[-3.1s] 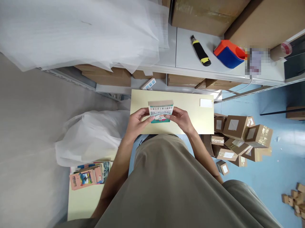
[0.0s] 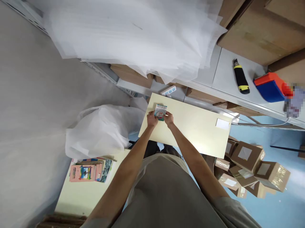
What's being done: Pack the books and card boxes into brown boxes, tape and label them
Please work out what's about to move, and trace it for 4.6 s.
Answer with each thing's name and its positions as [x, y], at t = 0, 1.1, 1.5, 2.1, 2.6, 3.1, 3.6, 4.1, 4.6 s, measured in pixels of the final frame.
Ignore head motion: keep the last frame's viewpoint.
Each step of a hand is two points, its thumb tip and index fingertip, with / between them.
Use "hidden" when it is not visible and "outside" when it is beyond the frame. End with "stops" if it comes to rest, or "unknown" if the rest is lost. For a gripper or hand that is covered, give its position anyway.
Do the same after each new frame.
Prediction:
white foam wrapping sheet: hidden [118, 24] [118, 24] [117, 27] [115, 38] [170, 78] [188, 121] [186, 128] [186, 129]
left hand: [155, 117]/[157, 111] [116, 63]/[114, 47] [113, 61]/[115, 56] [110, 57]/[118, 57] outside/[57, 1] [136, 99]/[142, 98] [172, 128]/[174, 129] [175, 131]/[177, 130] [177, 136]/[176, 130]
right hand: [163, 115]/[162, 113] [128, 64]/[124, 50] [126, 66]/[120, 53] [120, 52]/[121, 54] [148, 38]/[135, 13] [201, 111]/[197, 93] [202, 136]/[198, 128] [195, 139]/[198, 131] [189, 138]/[194, 131]

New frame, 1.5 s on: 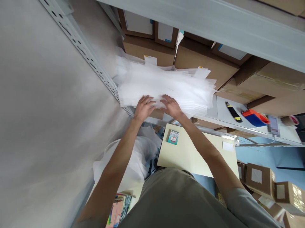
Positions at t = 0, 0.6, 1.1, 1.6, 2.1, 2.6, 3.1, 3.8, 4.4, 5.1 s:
small teal and white card box: [173, 137] [173, 137] [173, 137] [173, 137] [173, 137] [173, 137] [173, 137] [174, 136] [177, 141] [208, 152]
white foam wrapping sheet: [161, 89] [161, 90] [165, 98] [199, 117] [203, 144] [200, 152] [200, 153] [200, 150] stops
left hand: [156, 106]/[157, 104] [155, 105]/[158, 104] [148, 91]/[154, 90] [181, 130]/[183, 129] [192, 152]/[193, 152] [190, 156]/[191, 154] [194, 161]/[191, 154] [172, 139]/[169, 134] [177, 141]/[173, 141] [206, 152]/[203, 152]
right hand: [162, 108]/[159, 102] [162, 102]/[160, 102] [183, 97]/[176, 88] [220, 134]/[216, 124] [217, 157]/[212, 150] [210, 162]/[210, 154] [204, 161]/[206, 154] [182, 146]/[181, 142] [181, 145]/[179, 144] [214, 156]/[210, 156]

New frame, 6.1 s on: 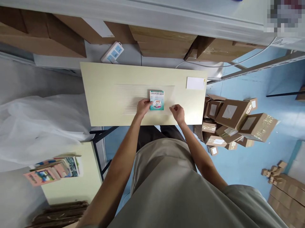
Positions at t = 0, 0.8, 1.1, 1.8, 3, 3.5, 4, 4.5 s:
small teal and white card box: [156, 100] [155, 99] [157, 101] [156, 100] [143, 99] [141, 98] [141, 95] [128, 94]
white foam wrapping sheet: [150, 100] [143, 100] [146, 99] [147, 98] [136, 94] [136, 95] [140, 94] [127, 93]
left hand: [153, 102]/[152, 101] [153, 105]/[149, 104] [152, 105]/[150, 101] [163, 109]/[154, 102] [141, 108]/[144, 112] [147, 106]/[137, 96] [144, 107]/[135, 97] [121, 104]/[123, 94]
right hand: [170, 107]/[171, 107] [159, 106]/[159, 104] [162, 93]/[162, 93] [159, 89]/[163, 88] [147, 89]/[148, 90] [145, 97]/[139, 88] [142, 101]/[145, 101] [135, 98]/[138, 97]

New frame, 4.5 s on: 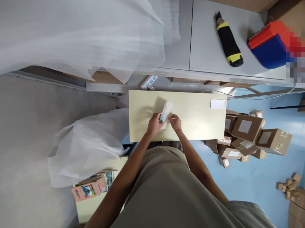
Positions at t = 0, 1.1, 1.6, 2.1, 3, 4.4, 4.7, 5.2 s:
small teal and white card box: [165, 113] [139, 105] [143, 106] stops
white foam wrapping sheet: [165, 113] [139, 104] [143, 105] stops
left hand: [160, 122]/[162, 114] [135, 117]/[136, 111] [136, 161]/[136, 160] [128, 227]/[134, 224] outside unknown
right hand: [169, 117]/[170, 115] [146, 109]/[147, 105] [152, 143]/[153, 137] [143, 193]/[144, 180] outside outside outside outside/[179, 215]

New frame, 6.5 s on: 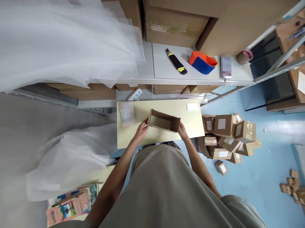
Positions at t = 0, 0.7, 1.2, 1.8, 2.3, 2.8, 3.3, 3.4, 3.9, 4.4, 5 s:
orange and blue tape dispenser: [203, 63] [203, 63] [203, 63] [203, 63] [203, 63] [203, 63] [200, 63] [199, 64] [185, 103] [169, 117] [156, 128]
left hand: [152, 125]/[152, 121] [159, 118]/[153, 118] [158, 120]/[156, 110] [157, 119]/[157, 118] [156, 116]/[156, 116] [157, 112]/[157, 112] [204, 73]/[204, 72] [203, 78]/[203, 78] [180, 112]/[178, 111] [163, 121]/[163, 119] [143, 121]/[147, 121]
right hand: [175, 122]/[173, 121] [181, 113]/[177, 110] [178, 115]/[175, 114] [179, 116]/[177, 116] [178, 116]/[176, 115] [184, 110]/[182, 109] [197, 65]/[201, 60] [198, 66]/[199, 63] [186, 109]/[185, 107] [166, 123]/[168, 120] [157, 136]/[157, 126]

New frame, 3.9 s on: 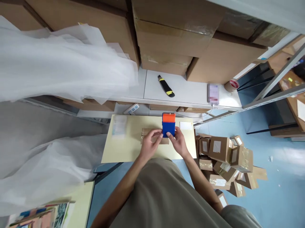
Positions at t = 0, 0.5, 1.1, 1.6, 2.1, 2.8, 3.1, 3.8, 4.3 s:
brown cardboard box with white label: [153, 135] [153, 135] [153, 135] [153, 135] [154, 135] [157, 135] [158, 135] [160, 137] [160, 138]
orange and blue tape dispenser: [169, 125] [152, 137] [137, 147] [139, 152] [143, 138] [138, 136] [137, 136] [143, 140] [165, 138]
left hand: [162, 134]/[162, 132] [142, 141]/[146, 139] [123, 140]/[130, 139] [127, 145]/[131, 147] [135, 134]/[138, 138] [141, 133]/[142, 136] unknown
right hand: [167, 132]/[169, 129] [147, 144]/[152, 140] [136, 157]/[140, 145] [133, 157]/[146, 153] [134, 141]/[151, 142] [130, 138]/[145, 139] [129, 139]/[144, 139] [137, 143]/[150, 143] [158, 142]/[169, 140]

